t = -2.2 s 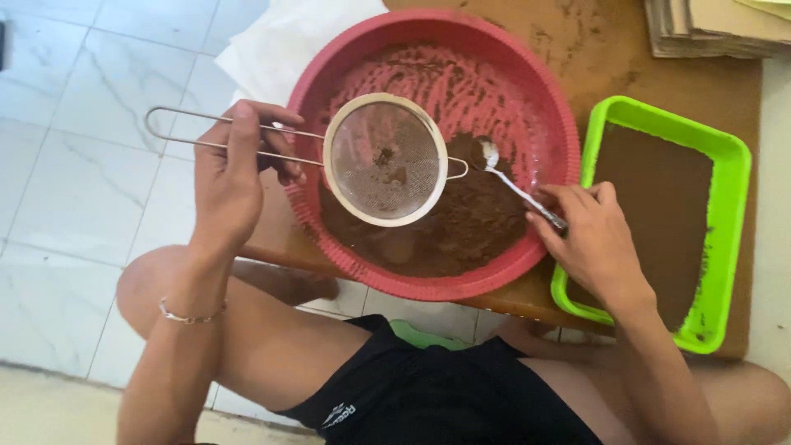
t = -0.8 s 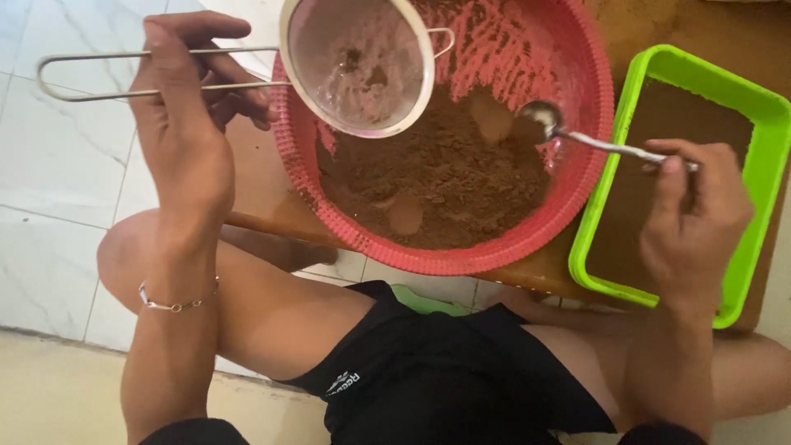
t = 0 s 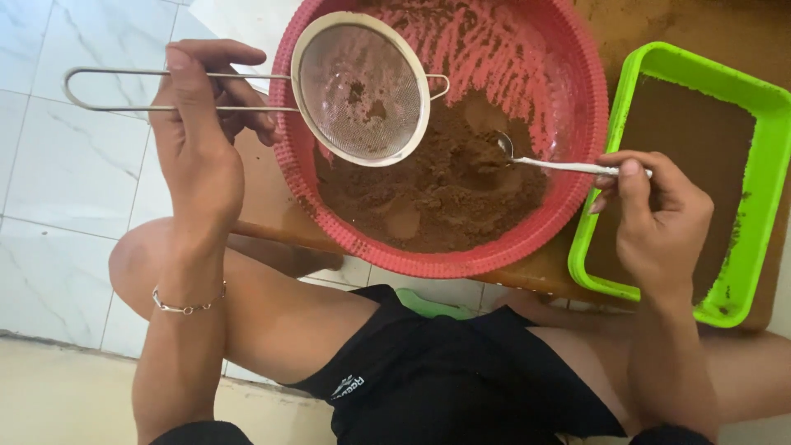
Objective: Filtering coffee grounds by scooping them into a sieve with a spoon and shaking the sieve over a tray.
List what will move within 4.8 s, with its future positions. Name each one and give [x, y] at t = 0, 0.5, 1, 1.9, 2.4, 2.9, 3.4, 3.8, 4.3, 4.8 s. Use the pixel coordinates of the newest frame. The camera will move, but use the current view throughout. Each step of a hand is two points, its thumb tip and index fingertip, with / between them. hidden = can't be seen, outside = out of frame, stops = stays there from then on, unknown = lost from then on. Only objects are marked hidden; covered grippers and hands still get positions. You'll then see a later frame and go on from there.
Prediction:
metal mesh sieve with wire handle: [360, 89] [410, 138] [456, 149] [446, 136] [447, 141] [438, 148] [419, 108] [411, 96] [441, 137] [443, 146]
metal spoon: [569, 166] [569, 146] [543, 166] [559, 150] [494, 172] [506, 180] [609, 168] [558, 189] [512, 202] [518, 194]
left hand: [175, 62]/[250, 60] [264, 76]/[326, 96] [328, 98]/[366, 116] [318, 96]/[355, 110] [322, 97]/[358, 124] [323, 98]/[358, 120] [277, 80]/[322, 88] [247, 70]/[306, 79] [310, 95]/[350, 124] [317, 96]/[354, 149]
right hand: [623, 163]/[606, 158] [664, 158]/[640, 148] [583, 195]/[581, 174] [627, 189]/[624, 175] [545, 214]/[538, 200] [557, 194]/[551, 175] [696, 196]/[685, 178] [626, 231]/[627, 205] [567, 224]/[565, 210] [578, 224]/[576, 210]

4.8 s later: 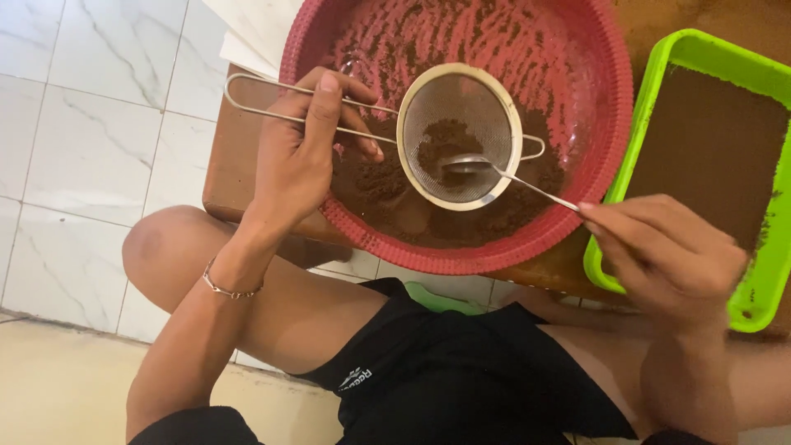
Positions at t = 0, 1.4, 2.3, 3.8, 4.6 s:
metal mesh sieve with wire handle: [459, 136] [477, 99] [432, 90] [475, 149] [453, 111]
metal spoon: [534, 188] [578, 181] [570, 157] [551, 164] [663, 138]
left hand: [332, 83]/[367, 138] [263, 84]/[335, 79] [253, 59]/[320, 66] [335, 86]/[387, 106] [294, 69]/[353, 81]
right hand: [596, 221]/[594, 206] [613, 195]/[627, 156] [606, 171]/[610, 152] [594, 187]/[601, 178] [752, 172]/[764, 153]

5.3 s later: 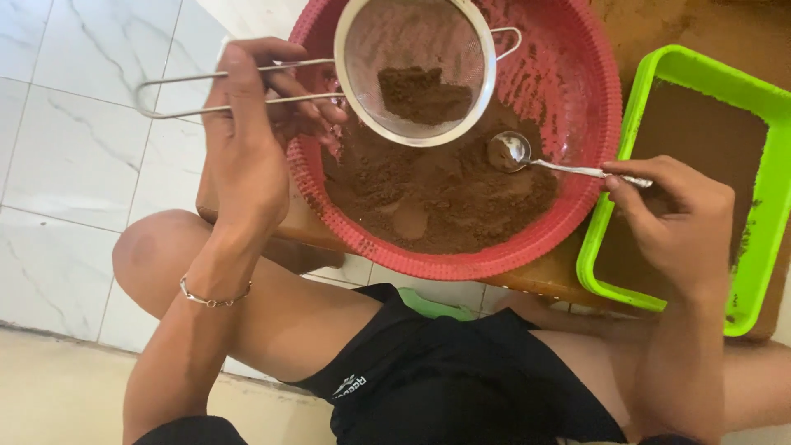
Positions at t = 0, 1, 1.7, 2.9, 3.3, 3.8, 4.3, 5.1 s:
metal mesh sieve with wire handle: [415, 64] [345, 51] [341, 28] [324, 5] [340, 22] [384, 75] [346, 4] [352, 45]
metal spoon: [571, 169] [500, 34] [515, 37] [525, 10] [538, 151] [508, 15] [514, 152] [474, 81]
left hand: [230, 59]/[294, 48] [108, 65]/[215, 37] [118, 74]/[223, 36] [109, 76]/[214, 53] [124, 61]/[231, 45] [167, 67]/[246, 66] [122, 55]/[198, 42] [131, 56]/[212, 51]
right hand: [611, 183]/[611, 165] [533, 53]/[518, 32] [561, 56]/[549, 28] [577, 21]/[559, 12] [587, 164]/[564, 144] [542, 33]/[528, 9] [581, 166]/[552, 143] [506, 100]/[484, 73]

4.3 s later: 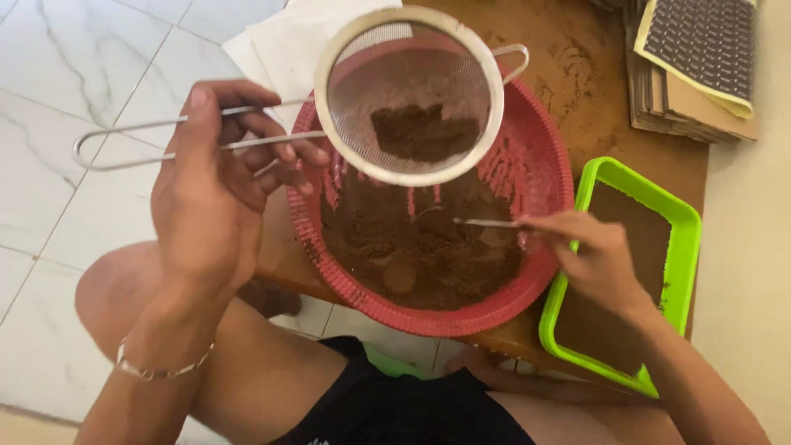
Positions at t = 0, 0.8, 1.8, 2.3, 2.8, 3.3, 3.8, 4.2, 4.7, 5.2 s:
metal mesh sieve with wire handle: [409, 96] [405, 127] [414, 127] [404, 111] [407, 122] [405, 108] [416, 125] [390, 115] [401, 121] [417, 133]
metal spoon: [492, 224] [465, 161] [468, 179] [469, 187] [484, 172] [500, 156] [505, 201] [513, 132] [484, 124] [455, 115]
left hand: [204, 99]/[267, 98] [215, 103]/[279, 108] [218, 108]/[293, 109] [221, 116]/[291, 105] [214, 118]/[296, 99] [226, 117]/[297, 100] [214, 110]/[299, 102] [207, 112]/[288, 98] [216, 104]/[292, 93] [226, 105]/[305, 104]
right hand: [545, 242]/[525, 221] [489, 180]/[475, 156] [464, 171]/[457, 142] [521, 196]/[506, 185] [505, 173]/[490, 156] [522, 164]/[506, 158] [540, 204]/[520, 199] [550, 150]/[543, 126] [517, 183]/[494, 182] [485, 151]/[483, 115]

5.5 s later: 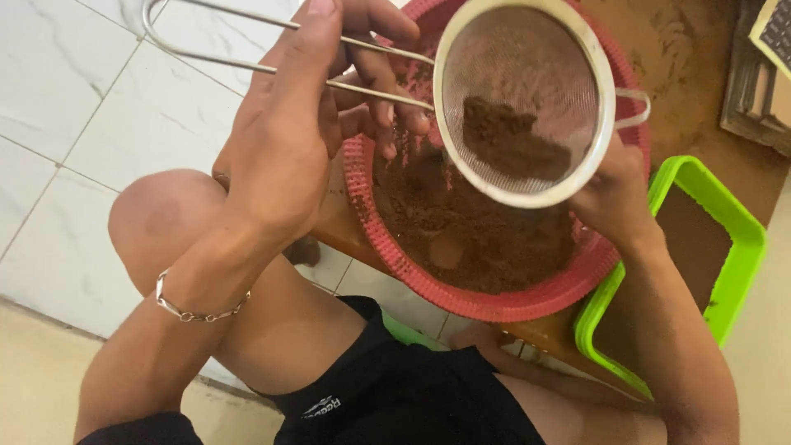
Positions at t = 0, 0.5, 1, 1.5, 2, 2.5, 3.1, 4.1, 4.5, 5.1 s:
metal mesh sieve with wire handle: [524, 96] [515, 127] [509, 109] [510, 95] [514, 90] [520, 91] [516, 97] [523, 93] [522, 90] [510, 89]
metal spoon: [519, 94] [496, 106] [483, 196] [446, 161] [561, 185] [574, 148] [590, 105] [566, 102] [553, 192] [590, 114]
left hand: [316, 13]/[404, 31] [322, 29]/[413, 58] [298, 24]/[390, 44] [294, 28]/[377, 73] [289, 23]/[364, 76] [280, 11]/[373, 28] [299, 20]/[391, 34] [313, 27]/[385, 40] [323, 25]/[393, 40] [324, 25]/[381, 29]
right hand: [557, 174]/[560, 151] [539, 146]/[536, 120] [587, 204]/[573, 197] [536, 191]/[521, 190] [595, 190]/[582, 193] [575, 160]/[559, 134] [627, 145]/[625, 118] [607, 130]/[606, 109] [605, 199]/[595, 187] [626, 140]/[629, 116]

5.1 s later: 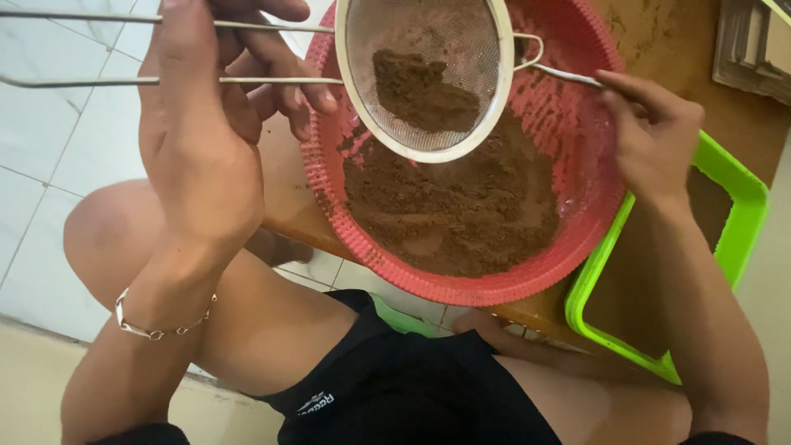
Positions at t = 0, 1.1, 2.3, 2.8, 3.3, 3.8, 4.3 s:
metal mesh sieve with wire handle: [424, 57] [423, 74] [432, 33] [415, 56] [420, 62] [424, 62] [441, 58]
metal spoon: [562, 74] [569, 204] [562, 185] [539, 76] [546, 119] [550, 149] [562, 67]
left hand: [184, 11]/[276, 9] [193, 20]/[272, 32] [189, 12]/[273, 7] [181, 22]/[268, 20] [184, 18]/[279, 22] [184, 15]/[279, 30] [208, 5]/[301, 27]
right hand: [603, 98]/[603, 71] [633, 239]/[620, 249] [641, 220]/[611, 193] [589, 110]/[585, 86] [598, 141]/[589, 123] [626, 170]/[607, 148] [621, 98]/[605, 75]

